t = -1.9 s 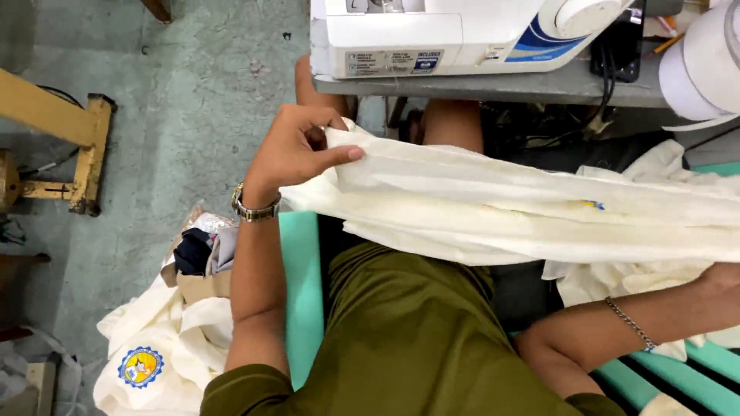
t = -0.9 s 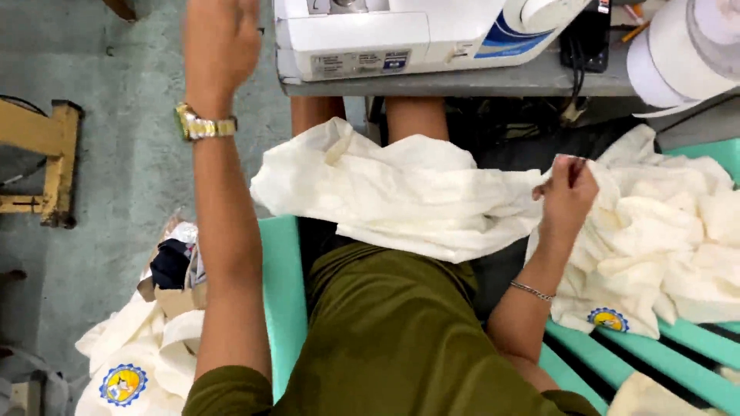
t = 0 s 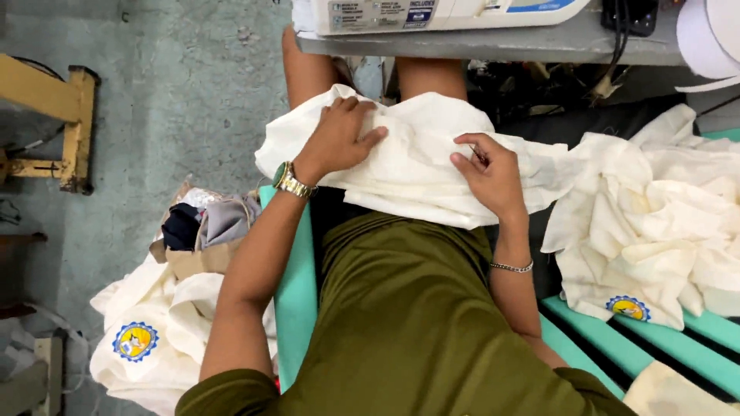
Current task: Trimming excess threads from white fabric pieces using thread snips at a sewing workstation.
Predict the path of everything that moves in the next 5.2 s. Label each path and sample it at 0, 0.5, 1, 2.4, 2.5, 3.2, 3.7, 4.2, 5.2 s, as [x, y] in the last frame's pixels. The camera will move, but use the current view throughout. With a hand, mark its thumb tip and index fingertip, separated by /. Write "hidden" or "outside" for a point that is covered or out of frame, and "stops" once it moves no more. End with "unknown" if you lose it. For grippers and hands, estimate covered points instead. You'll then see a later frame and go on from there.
red-handled thread snips: [480, 154] [470, 169] [447, 168] [434, 176] [431, 175] [437, 178] [434, 179] [431, 177] [442, 172]
left hand: [382, 134]/[379, 111] [414, 173]/[411, 177] [394, 147]/[399, 167] [391, 144]/[408, 145] [390, 144]/[408, 146] [385, 142]/[403, 142] [385, 138]/[402, 140] [391, 149]/[402, 137] [392, 160]/[399, 146]
right hand: [457, 155]/[457, 143] [437, 161]/[438, 160] [450, 174]/[439, 163] [420, 171]/[429, 171] [417, 171]/[427, 170] [423, 173]/[431, 174] [422, 171]/[427, 176] [422, 169]/[428, 172] [440, 168]/[437, 171]

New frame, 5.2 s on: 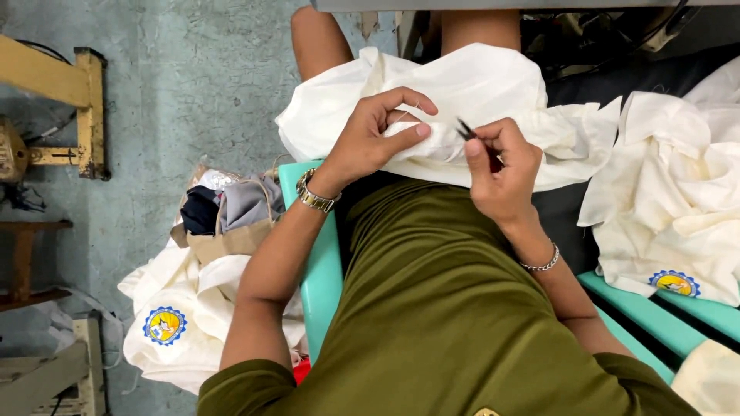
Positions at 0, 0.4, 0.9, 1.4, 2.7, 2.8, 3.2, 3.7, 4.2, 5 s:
red-handled thread snips: [479, 142] [500, 125] [519, 109] [511, 73] [457, 144] [457, 144] [471, 140] [466, 142] [463, 144] [484, 133]
left hand: [423, 130]/[430, 115] [400, 138]/[406, 121] [440, 151]/[452, 121] [431, 133]/[407, 152] [434, 139]/[446, 133] [434, 139]/[446, 132] [426, 134]/[437, 128] [425, 134]/[435, 127] [434, 143]/[443, 138] [401, 124]/[407, 129]
right hand: [478, 137]/[472, 142] [465, 126]/[494, 139] [483, 98]/[513, 116] [491, 60]/[504, 80] [443, 138]/[460, 141] [442, 137]/[459, 141] [457, 133]/[468, 139] [454, 133]/[463, 145] [452, 133]/[464, 143] [462, 133]/[462, 130]

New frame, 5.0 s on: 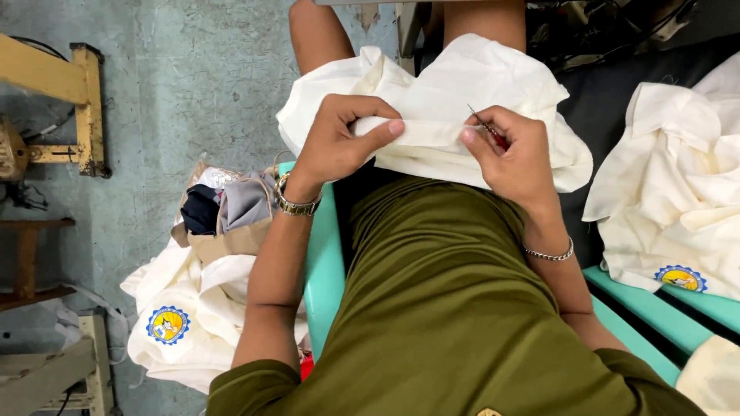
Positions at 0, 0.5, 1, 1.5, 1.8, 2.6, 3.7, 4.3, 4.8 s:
red-handled thread snips: [489, 128] [494, 130] [438, 80] [450, 112] [445, 112] [444, 115] [451, 114] [484, 91] [473, 98]
left hand: [403, 121]/[410, 126] [437, 147]/[448, 103] [414, 119]/[424, 113] [399, 94]/[419, 95] [403, 98]/[421, 93] [414, 106]/[428, 96] [416, 109]/[432, 104] [372, 81]/[370, 102] [361, 95]/[361, 105]
right hand: [466, 128]/[466, 126] [475, 125]/[481, 134] [414, 86]/[420, 77] [431, 119]/[445, 104] [426, 116]/[446, 112] [430, 113]/[440, 111] [437, 106]/[445, 107] [469, 88]/[470, 93] [458, 98]/[463, 101]

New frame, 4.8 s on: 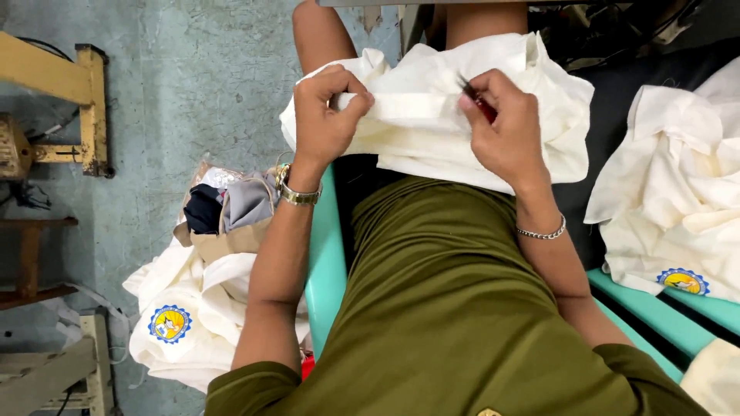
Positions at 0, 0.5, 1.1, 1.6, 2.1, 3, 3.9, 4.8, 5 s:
red-handled thread snips: [478, 99] [467, 116] [457, 118] [453, 120] [469, 120] [477, 109] [470, 117] [449, 123] [450, 120]
left hand: [367, 95]/[366, 106] [420, 110]/[431, 125] [418, 105]/[432, 108] [426, 115]/[435, 107] [419, 109]/[430, 105] [421, 112]/[434, 111] [433, 133]/[441, 126] [419, 112]/[430, 107] [426, 115]/[435, 103]
right hand: [463, 100]/[468, 103] [448, 107]/[450, 117] [436, 119]/[449, 116] [431, 119]/[442, 121] [450, 118]/[459, 129] [462, 104]/[466, 118] [454, 114]/[464, 121] [431, 125]/[444, 126] [434, 119]/[445, 127]

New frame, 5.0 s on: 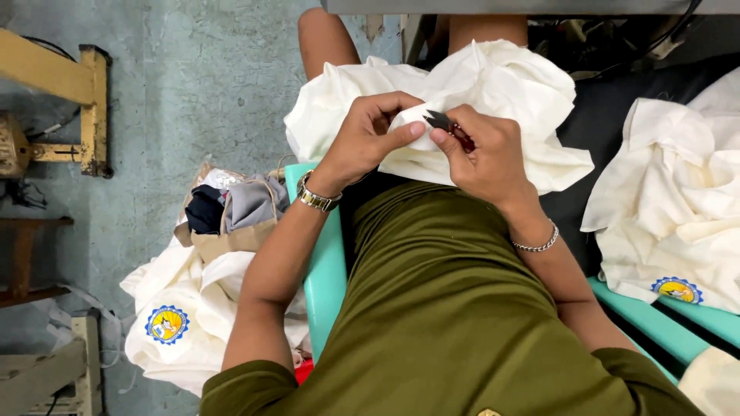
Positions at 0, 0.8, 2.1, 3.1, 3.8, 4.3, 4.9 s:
white fabric garment: [439, 111] [440, 111] [438, 113] [435, 111] [427, 109] stops
red-handled thread snips: [451, 127] [451, 130] [480, 117] [482, 119] [471, 131] [476, 138] [461, 128]
left hand: [428, 122]/[437, 110] [425, 126]/[436, 111] [421, 125]/[436, 118] [425, 124]/[431, 126] [430, 128]/[436, 125] [420, 120]/[427, 129] [412, 109]/[421, 119]
right hand: [435, 126]/[446, 134] [435, 127]/[445, 136] [457, 116]/[462, 111] [461, 121]/[468, 103] [436, 120]/[440, 108] [445, 127]/[447, 128] [445, 127]/[451, 128]

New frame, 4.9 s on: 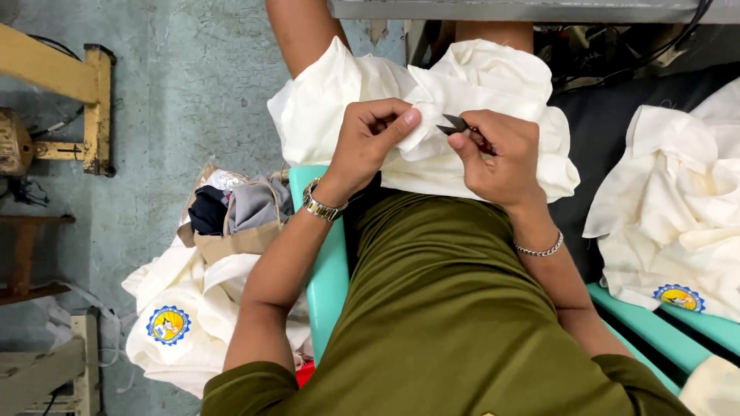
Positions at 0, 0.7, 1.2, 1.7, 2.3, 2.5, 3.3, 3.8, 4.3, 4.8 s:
red-handled thread snips: [466, 131] [465, 129] [508, 117] [450, 173] [455, 143] [453, 142] [455, 143] [454, 147] [454, 149] [452, 155]
left hand: [417, 111]/[426, 121] [429, 130]/[436, 130] [408, 120]/[426, 115] [412, 126]/[424, 110] [424, 137]/[429, 107] [423, 138]/[428, 108] [423, 137]/[430, 107] [423, 143]/[434, 115] [417, 146]/[430, 106] [419, 147]/[432, 96]
right hand: [450, 130]/[456, 130] [455, 129]/[458, 132] [458, 131]/[502, 122] [423, 196]/[440, 173] [440, 142]/[446, 145] [439, 143]/[445, 142] [439, 141]/[444, 146] [436, 141]/[443, 153] [437, 142]/[447, 157] [436, 149]/[442, 158]

